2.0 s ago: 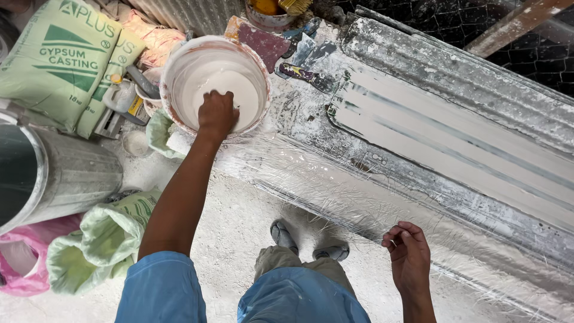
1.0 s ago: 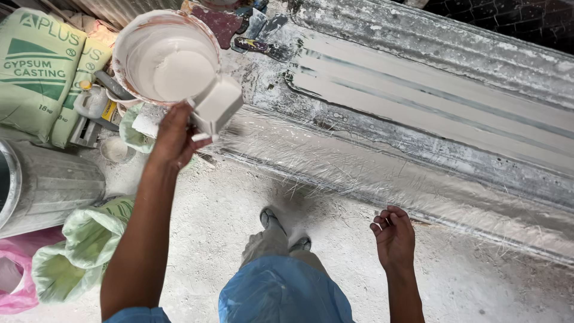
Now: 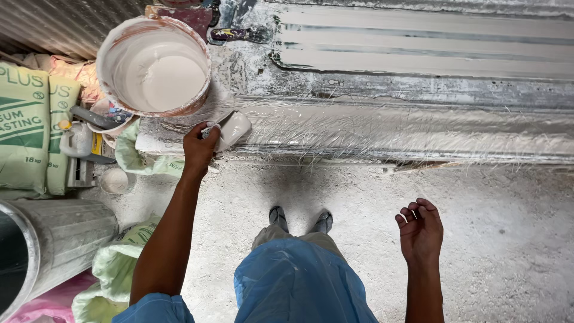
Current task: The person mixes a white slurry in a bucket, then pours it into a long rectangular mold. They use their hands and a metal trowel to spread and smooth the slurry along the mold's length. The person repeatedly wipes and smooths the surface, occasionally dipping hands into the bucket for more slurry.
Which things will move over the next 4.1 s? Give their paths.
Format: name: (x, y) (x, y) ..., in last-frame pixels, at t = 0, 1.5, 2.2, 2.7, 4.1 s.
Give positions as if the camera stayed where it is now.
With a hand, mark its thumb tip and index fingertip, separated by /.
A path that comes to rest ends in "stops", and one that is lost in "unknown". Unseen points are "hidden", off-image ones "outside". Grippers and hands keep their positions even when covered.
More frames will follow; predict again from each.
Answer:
white plastic scoop with handle: (232, 130) (429, 102) (564, 112) outside outside
left hand: (218, 128)/(214, 124) (428, 92)/(416, 82) (565, 110)/(555, 97) outside outside
right hand: (422, 208)/(420, 202) outside outside outside outside

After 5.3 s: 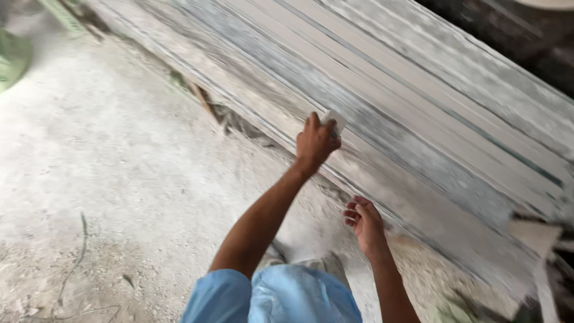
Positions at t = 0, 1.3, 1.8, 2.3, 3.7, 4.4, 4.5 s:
white plastic scoop with handle: (333, 123) outside outside outside outside hidden hidden
left hand: (336, 140)/(334, 123) outside outside outside (54, 7)/outside (105, 56)/(68, 41) (116, 65)/(78, 50)
right hand: (360, 207)/(355, 200) outside outside outside outside (196, 27)/(192, 8) (215, 39)/(210, 20)

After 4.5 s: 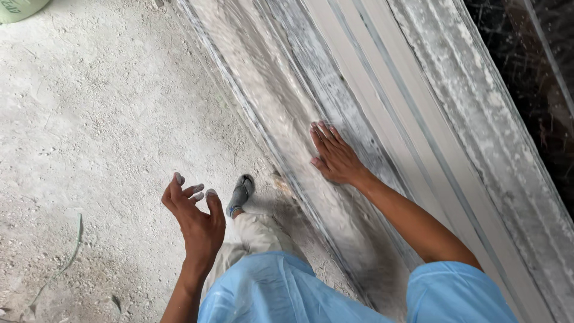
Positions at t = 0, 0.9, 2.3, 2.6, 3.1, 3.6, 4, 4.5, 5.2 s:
left hand: (209, 193)/(175, 172) outside outside outside outside outside outside outside outside
right hand: (311, 159)/(312, 130) outside outside outside outside outside outside outside outside

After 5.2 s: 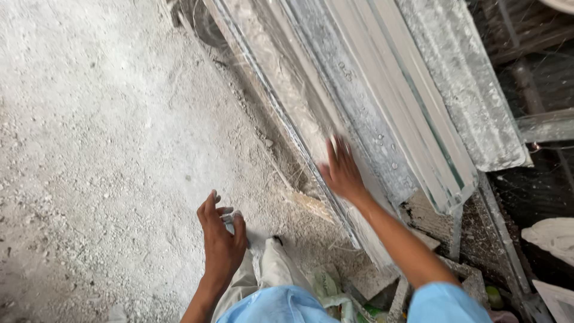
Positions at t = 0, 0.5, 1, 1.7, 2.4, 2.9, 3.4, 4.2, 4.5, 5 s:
left hand: (237, 215)/(214, 193) (237, 198)/(214, 170) (230, 178)/(204, 151) (222, 143)/(196, 114) (214, 78)/(188, 47) (196, 23)/outside outside outside outside outside
right hand: (320, 165)/(331, 139) (293, 126)/(309, 102) (285, 141)/(290, 114) (279, 79)/(295, 54) outside (247, 31)/(261, 3) outside outside outside outside

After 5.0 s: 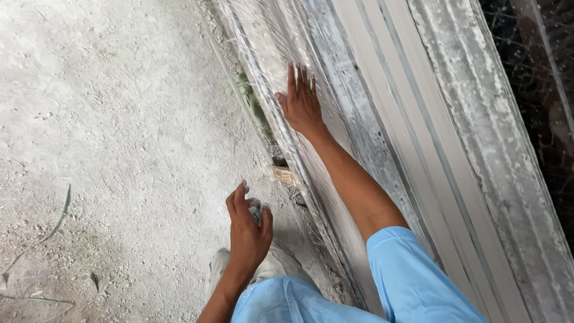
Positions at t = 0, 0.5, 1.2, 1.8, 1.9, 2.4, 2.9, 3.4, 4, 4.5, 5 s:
left hand: (265, 209)/(242, 184) (235, 163)/(212, 135) (148, 7)/outside outside outside outside outside outside outside outside (262, 38)/(281, 53)
right hand: (277, 94)/(291, 65) (256, 48)/(270, 18) outside outside outside outside outside (220, 1)/outside outside/(252, 7) (230, 3)/(253, 14) (244, 38)/(262, 54)

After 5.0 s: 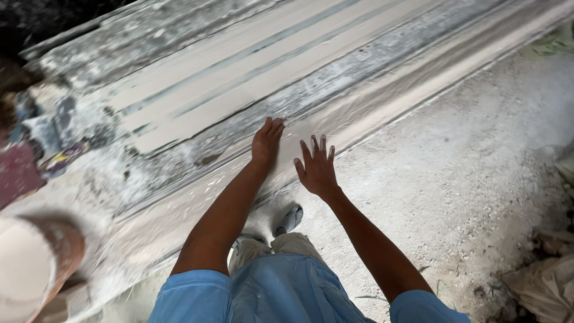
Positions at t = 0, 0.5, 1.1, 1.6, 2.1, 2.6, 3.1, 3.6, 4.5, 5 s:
left hand: (271, 147)/(283, 126) (314, 100)/(327, 83) (410, 48)/(418, 35) (456, 25)/(461, 13) (475, 20)/(482, 8) (520, 15)/(526, 2) outside outside outside outside
right hand: (296, 161)/(304, 141) (344, 126)/(350, 110) (428, 64)/(434, 50) (482, 35)/(488, 20) (520, 27)/(522, 14) (562, 8)/outside outside outside outside outside

